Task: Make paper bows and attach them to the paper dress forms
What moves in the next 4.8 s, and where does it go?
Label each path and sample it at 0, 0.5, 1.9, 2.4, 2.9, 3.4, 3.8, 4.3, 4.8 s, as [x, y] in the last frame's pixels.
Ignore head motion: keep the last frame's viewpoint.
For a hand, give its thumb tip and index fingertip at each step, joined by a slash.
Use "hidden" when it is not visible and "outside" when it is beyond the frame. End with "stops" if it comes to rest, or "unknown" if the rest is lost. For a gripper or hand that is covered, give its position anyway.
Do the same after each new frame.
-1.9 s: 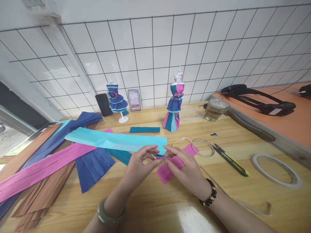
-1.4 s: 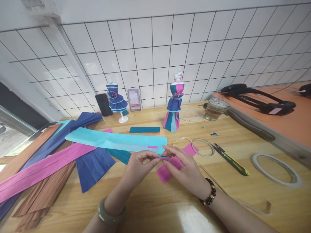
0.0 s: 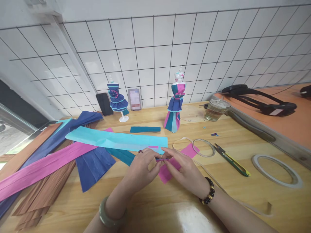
small folded pink and teal paper piece: [161, 159] [162, 158] [167, 157] [160, 152] [164, 156] [168, 159] stops
black thread snips: [220, 150] [220, 150] [223, 151] [197, 152] [176, 159] [177, 160] [177, 161] [178, 162] [197, 137]
left hand: [159, 163]/[164, 160] [158, 160]/[162, 161] [159, 160]/[165, 162] [157, 157]/[159, 159] [160, 162]/[165, 165] [163, 165]/[169, 168] [164, 166]/[169, 169] [165, 166]/[170, 168] [161, 163]/[170, 163]
right hand: [168, 161]/[160, 149] [168, 161]/[162, 147] [235, 162]/[228, 160] [203, 157]/[191, 150] [182, 166]/[172, 154] [183, 166]/[172, 156] [184, 166]/[172, 159] [185, 166]/[174, 151] [204, 143]/[197, 135]

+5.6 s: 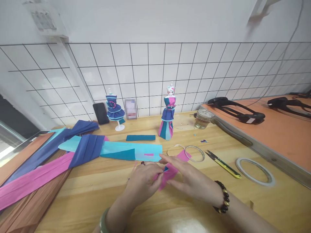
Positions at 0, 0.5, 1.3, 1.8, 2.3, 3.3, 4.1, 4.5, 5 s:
left hand: [160, 174]/[165, 178] [157, 176]/[161, 175] [158, 174]/[161, 178] [159, 175]/[165, 171] [159, 174]/[162, 177] [162, 169]/[161, 170] stops
right hand: [171, 180]/[160, 156] [167, 174]/[156, 158] [171, 175]/[159, 158] [170, 173]/[159, 157] [167, 174]/[159, 161] [167, 168]/[161, 171] [165, 170]/[159, 170] [165, 171]/[160, 165] [166, 171]/[158, 170]

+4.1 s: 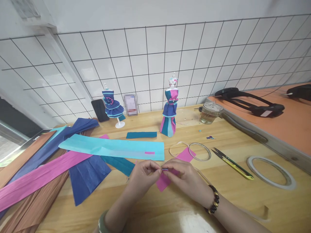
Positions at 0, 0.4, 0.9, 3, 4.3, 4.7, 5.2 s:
left hand: [161, 171]/[161, 173] [161, 170]/[161, 173] [159, 171]/[161, 173] [161, 175]/[164, 169] [161, 172]/[162, 165] [161, 172]/[164, 173] [160, 171]/[163, 172]
right hand: [166, 171]/[159, 172] [166, 172]/[160, 165] [167, 173]/[158, 172] [166, 182]/[163, 171] [167, 171]/[163, 174] [165, 171]/[161, 175] [165, 171]/[159, 173]

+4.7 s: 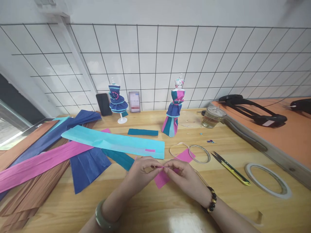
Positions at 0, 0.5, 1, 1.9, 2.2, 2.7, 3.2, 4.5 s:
small folded pink and teal paper piece: [162, 167] [162, 167] [164, 166] [160, 167] [163, 167] [160, 167] [161, 165] [153, 151]
thin tape roll with trailing white backing: [199, 154] [199, 154] [199, 154] [199, 154] [199, 154] [199, 154] [199, 154] [170, 151]
left hand: [161, 169]/[164, 170] [160, 168]/[163, 169] [159, 168]/[163, 169] [159, 169]/[163, 167] [158, 169]/[162, 173] [158, 170]/[161, 170] [157, 169]/[160, 172] [153, 152]/[152, 155]
right hand: [165, 169]/[161, 172] [166, 168]/[159, 170] [166, 169]/[159, 168] [167, 169]/[160, 170] [167, 169]/[160, 169] [167, 169]/[160, 171] [168, 166]/[163, 162] [170, 163]/[167, 166]

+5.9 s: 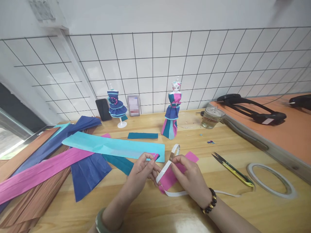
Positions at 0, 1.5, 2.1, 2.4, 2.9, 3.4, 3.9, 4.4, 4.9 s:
thin tape roll with trailing white backing: [174, 156] [163, 163] [162, 162] [162, 162] [162, 160] [162, 159] [161, 160] [162, 159] [162, 161]
left hand: [155, 159]/[155, 162] [156, 162]/[155, 165] [150, 158]/[150, 163] [150, 158]/[150, 163] [152, 160]/[152, 165] [153, 162]/[152, 168] [155, 167]/[155, 171] [153, 163]/[152, 169] [151, 161]/[151, 164]
right hand: [173, 163]/[172, 166] [165, 174]/[165, 178] [165, 171]/[165, 176] [165, 169]/[164, 173] [166, 169]/[164, 172] [164, 170]/[164, 173] [164, 169]/[163, 173] [163, 170]/[163, 173] [163, 172]/[162, 175]

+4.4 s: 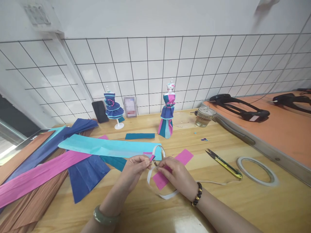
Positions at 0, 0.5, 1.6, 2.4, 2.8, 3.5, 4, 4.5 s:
small folded pink and teal paper piece: [152, 158] [151, 156] [151, 158] [149, 156] [148, 155] [146, 154] stops
black thread snips: [213, 155] [213, 155] [213, 155] [176, 155] [159, 158] [156, 158] [160, 159] [160, 158]
thin tape roll with trailing white backing: [159, 156] [158, 159] [160, 164] [158, 165] [156, 166] [154, 167] stops
left hand: [150, 161]/[149, 166] [148, 159]/[148, 162] [150, 160]/[149, 164] [147, 159]/[148, 161] [146, 159]/[147, 160] [144, 158]/[145, 159] stops
right hand: [160, 168]/[160, 170] [159, 169]/[159, 172] [187, 161]/[179, 152] [179, 158]/[175, 159] [159, 161]/[158, 159] [158, 162]/[158, 160] [158, 163]/[161, 165] [159, 161]/[166, 163]

